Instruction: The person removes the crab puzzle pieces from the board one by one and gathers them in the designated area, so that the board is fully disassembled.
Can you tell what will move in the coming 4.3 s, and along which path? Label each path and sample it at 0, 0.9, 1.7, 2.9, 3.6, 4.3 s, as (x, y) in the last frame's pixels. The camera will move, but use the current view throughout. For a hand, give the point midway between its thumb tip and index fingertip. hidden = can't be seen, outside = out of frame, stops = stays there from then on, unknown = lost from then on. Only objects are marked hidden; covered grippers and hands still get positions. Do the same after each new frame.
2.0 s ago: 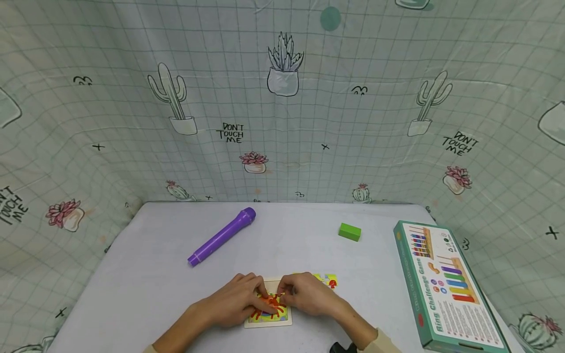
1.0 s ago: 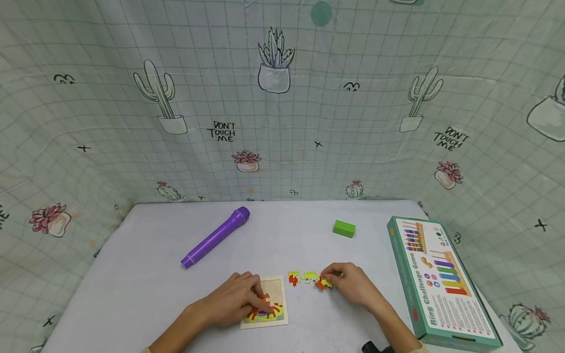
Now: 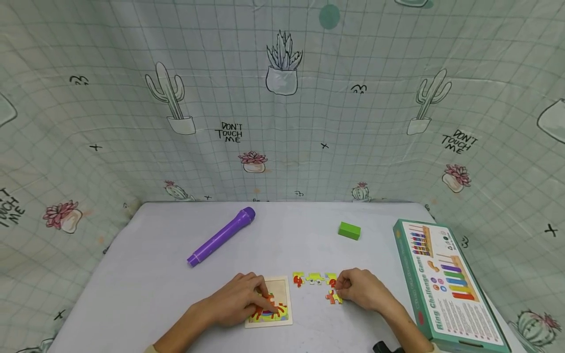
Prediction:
left hand: (271, 306) (264, 305) (258, 306) stops
right hand: (339, 291) (319, 288) (273, 296) (269, 294) stops

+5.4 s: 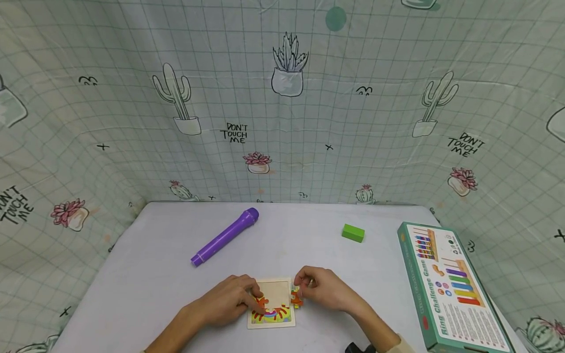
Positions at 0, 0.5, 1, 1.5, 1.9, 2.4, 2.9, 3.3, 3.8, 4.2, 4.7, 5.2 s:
orange crab body puzzle piece: (296, 298) (321, 308) (322, 303) (322, 304) (322, 305) hidden hidden hidden hidden (323, 305) stops
left hand: (261, 305) (261, 306) (261, 305) (259, 304) (255, 306) (254, 308) (261, 312) (262, 301) (263, 293) stops
right hand: (301, 286) (324, 297) (322, 291) (322, 293) (321, 291) (300, 294) (278, 301) (269, 300) (265, 300) stops

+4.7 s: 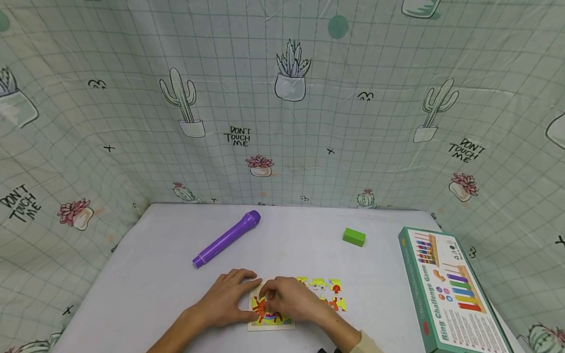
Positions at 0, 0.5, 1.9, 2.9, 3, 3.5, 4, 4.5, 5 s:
yellow puzzle piece with orange crab side: (260, 304) (260, 304) (304, 297) (303, 302) (303, 302) (304, 302) hidden hidden hidden
left hand: (264, 296) (263, 295) (264, 295) (263, 295) (263, 295) (264, 295) (268, 300) (270, 311) (270, 311)
right hand: (264, 300) (264, 301) (308, 293) (308, 296) (308, 296) (308, 296) (296, 308) (290, 310) (287, 309)

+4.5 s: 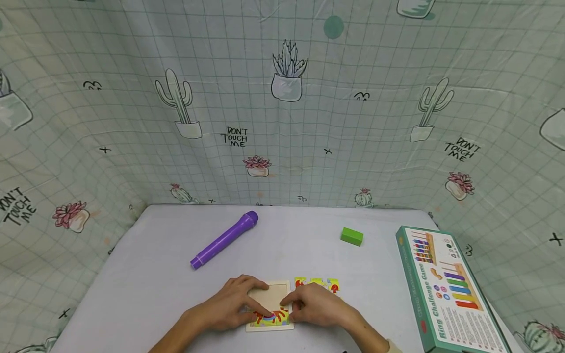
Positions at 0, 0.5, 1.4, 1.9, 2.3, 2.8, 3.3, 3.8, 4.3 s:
corner puzzle piece with crab legs: (282, 318) (282, 318) (282, 318) (283, 318) (282, 318) (308, 310) (334, 324) (339, 325) (341, 325)
right hand: (288, 311) (286, 310) (285, 308) (285, 306) (285, 307) (310, 302) (334, 313) (339, 313) (340, 314)

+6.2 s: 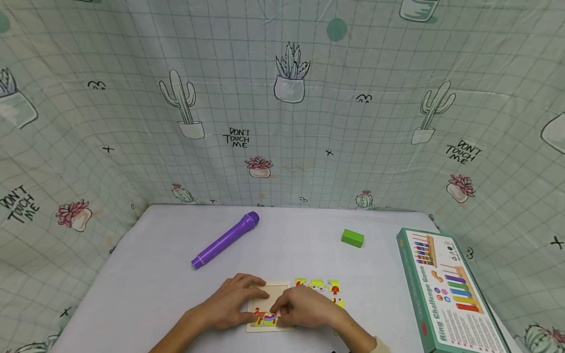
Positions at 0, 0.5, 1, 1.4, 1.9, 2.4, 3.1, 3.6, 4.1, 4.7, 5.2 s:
rainbow-striped puzzle piece: (269, 320) (270, 320) (269, 320) (269, 320) (283, 313) (311, 308) (320, 322) stops
right hand: (277, 316) (277, 315) (276, 314) (274, 314) (290, 307) (315, 301) (323, 316) (323, 316) (323, 318) (320, 313) (290, 310)

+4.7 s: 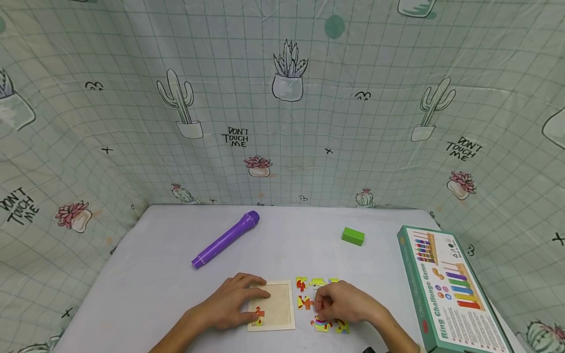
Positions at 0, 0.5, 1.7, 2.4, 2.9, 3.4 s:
corner puzzle piece with crab legs: (259, 317) (259, 317) (258, 316) (258, 317) (275, 298) (304, 308)
right hand: (320, 312) (290, 309) (263, 310) (262, 307) (278, 289) (306, 299)

